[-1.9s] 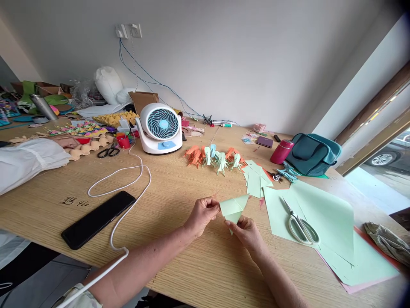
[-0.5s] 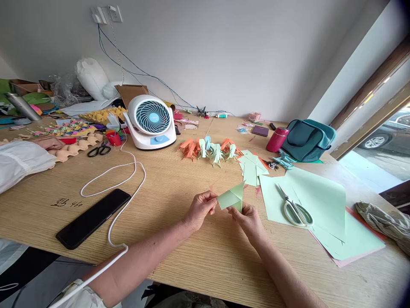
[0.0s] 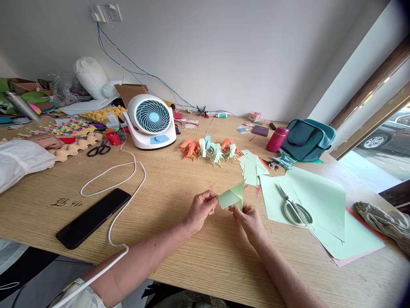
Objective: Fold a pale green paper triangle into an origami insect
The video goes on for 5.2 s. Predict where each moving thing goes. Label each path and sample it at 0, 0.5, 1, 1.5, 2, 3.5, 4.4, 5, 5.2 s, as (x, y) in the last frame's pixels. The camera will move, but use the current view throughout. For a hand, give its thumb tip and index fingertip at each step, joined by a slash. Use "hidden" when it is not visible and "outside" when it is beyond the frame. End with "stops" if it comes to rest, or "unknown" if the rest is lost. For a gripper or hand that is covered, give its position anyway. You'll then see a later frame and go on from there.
pale green folded paper triangle: (233, 198) (234, 199) (227, 199) (226, 209) (226, 211) (226, 205) stops
left hand: (222, 198)/(220, 203) (227, 204)/(221, 206) (226, 205)/(217, 208) (223, 216)/(214, 220) (217, 213)/(217, 209) (218, 252)/(232, 218) (223, 249)/(234, 211) (222, 249)/(234, 214) (222, 250)/(234, 215)
right hand: (229, 204)/(233, 215) (231, 207)/(238, 216) (238, 206)/(236, 208) (238, 239)/(227, 233) (235, 241)/(225, 230) (237, 247)/(228, 228) (233, 246)/(228, 229) stops

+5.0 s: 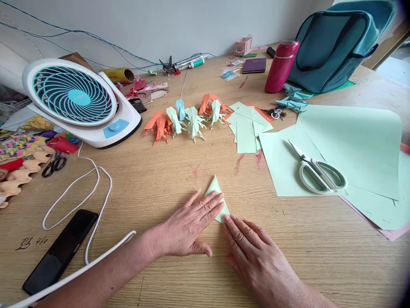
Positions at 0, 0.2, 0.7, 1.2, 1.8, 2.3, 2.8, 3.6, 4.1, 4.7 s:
pale green folded paper triangle: (217, 193) (215, 194) (216, 199) (216, 202) (219, 205) (218, 206) (219, 205) (217, 201) (216, 202) (218, 209)
left hand: (216, 259)/(226, 206) (216, 260)/(226, 207) (215, 258)/(225, 209) (218, 258)/(224, 204) (218, 252)/(224, 199) (221, 242)/(225, 191) (222, 232)/(225, 187) (217, 191)/(214, 174) (215, 197)/(209, 186) (224, 210)/(213, 192)
right hand: (227, 252)/(221, 228) (228, 252)/(221, 228) (226, 254)/(220, 225) (227, 254)/(221, 228) (230, 252)/(220, 226) (226, 254)/(220, 227) (224, 254)/(220, 225) (228, 253)/(221, 227) (231, 253)/(220, 226) (223, 217)/(226, 210)

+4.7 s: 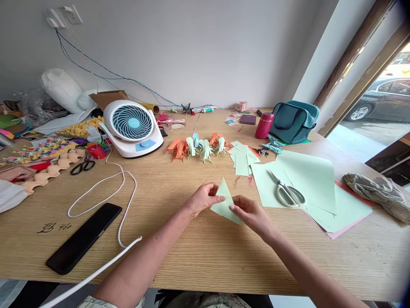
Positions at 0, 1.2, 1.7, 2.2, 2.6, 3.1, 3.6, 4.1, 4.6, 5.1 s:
pale green folded paper triangle: (225, 203) (231, 206) (232, 205) (234, 203) (235, 202) (235, 200) (230, 190) (221, 201) (217, 206) (218, 203)
left hand: (229, 200)/(221, 194) (227, 196)/(218, 203) (227, 195)/(219, 203) (227, 195)/(220, 203) (227, 194)/(220, 203) (226, 193)/(219, 204) (218, 187)/(214, 198) (218, 187)/(212, 197) (216, 185)/(216, 192) (212, 181)/(216, 193)
right hand: (228, 205)/(229, 207) (227, 194)/(228, 198) (227, 193)/(229, 198) (231, 189)/(232, 196) (232, 188)/(231, 194) (233, 187)/(232, 191) (228, 193)/(234, 203) (220, 208)/(231, 213) stops

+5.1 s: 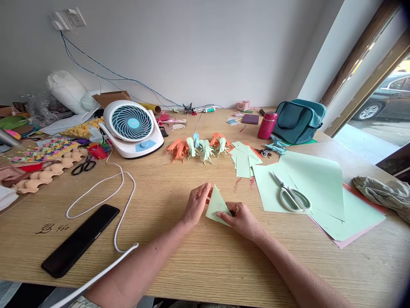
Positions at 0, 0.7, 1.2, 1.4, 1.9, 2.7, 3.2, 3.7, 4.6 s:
pale green folded paper triangle: (217, 207) (218, 208) (214, 211) (216, 210) (215, 214) (217, 218) (217, 214) (215, 218) (213, 216)
white-handled scissors: (290, 196) (290, 196) (285, 192) (286, 192) (280, 182) (230, 215) stops
left hand: (211, 184)/(215, 196) (216, 189)/(212, 200) (211, 185)/(214, 191) (212, 185)/(215, 192) (213, 188)/(210, 193) (212, 189)/(208, 193) stops
right hand: (219, 214)/(230, 218) (217, 217)/(229, 221) (288, 184)/(291, 182) (283, 191)/(293, 190) (280, 187)/(284, 186) (222, 216)/(235, 227) (224, 210)/(230, 226) (221, 216)/(230, 228) (224, 213)/(234, 225)

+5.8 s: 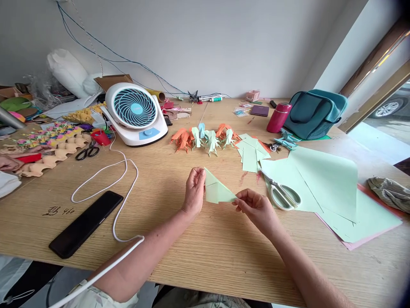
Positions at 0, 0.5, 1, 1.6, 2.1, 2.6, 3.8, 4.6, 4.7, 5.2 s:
pale green folded paper triangle: (217, 190) (231, 188) (233, 195) (226, 196) (227, 203) (224, 205) (223, 202) (224, 205) (224, 205) (224, 200)
left hand: (205, 170)/(205, 174) (226, 190)/(229, 189) (222, 191)/(236, 187) (224, 185)/(220, 192) (221, 194)/(228, 187) (235, 241)/(230, 205) (233, 236)/(223, 205) (232, 230)/(226, 197) (233, 229)/(226, 197) (229, 230)/(224, 197)
right hand: (233, 198)/(235, 202) (250, 186)/(249, 183) (247, 189)/(247, 185) (236, 197)/(239, 192) (239, 202)/(234, 198) (224, 220)/(222, 195) (219, 207)/(218, 193) (220, 211)/(220, 190) (219, 211)/(221, 189) (224, 216)/(226, 192)

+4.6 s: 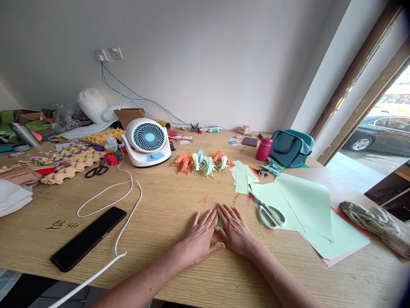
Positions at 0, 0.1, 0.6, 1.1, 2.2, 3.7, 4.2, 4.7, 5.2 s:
pale green folded paper triangle: (219, 222) (220, 223) (219, 218) (221, 221) (225, 198) (222, 200) (222, 211) (228, 224) (226, 230)
left hand: (227, 246)/(222, 215) (227, 245)/(221, 215) (223, 246)/(220, 216) (217, 236)/(213, 213) (226, 198)/(222, 198) (214, 195)/(212, 198) (209, 191)/(213, 201) (227, 205)/(225, 208) (227, 206)/(224, 210)
right hand: (215, 228)/(216, 209) (215, 229)/(217, 208) (219, 234)/(221, 211) (231, 219)/(233, 202) (242, 205)/(237, 208) (227, 224)/(232, 231) (238, 206)/(231, 209) (233, 211)/(232, 211) (245, 206)/(244, 206)

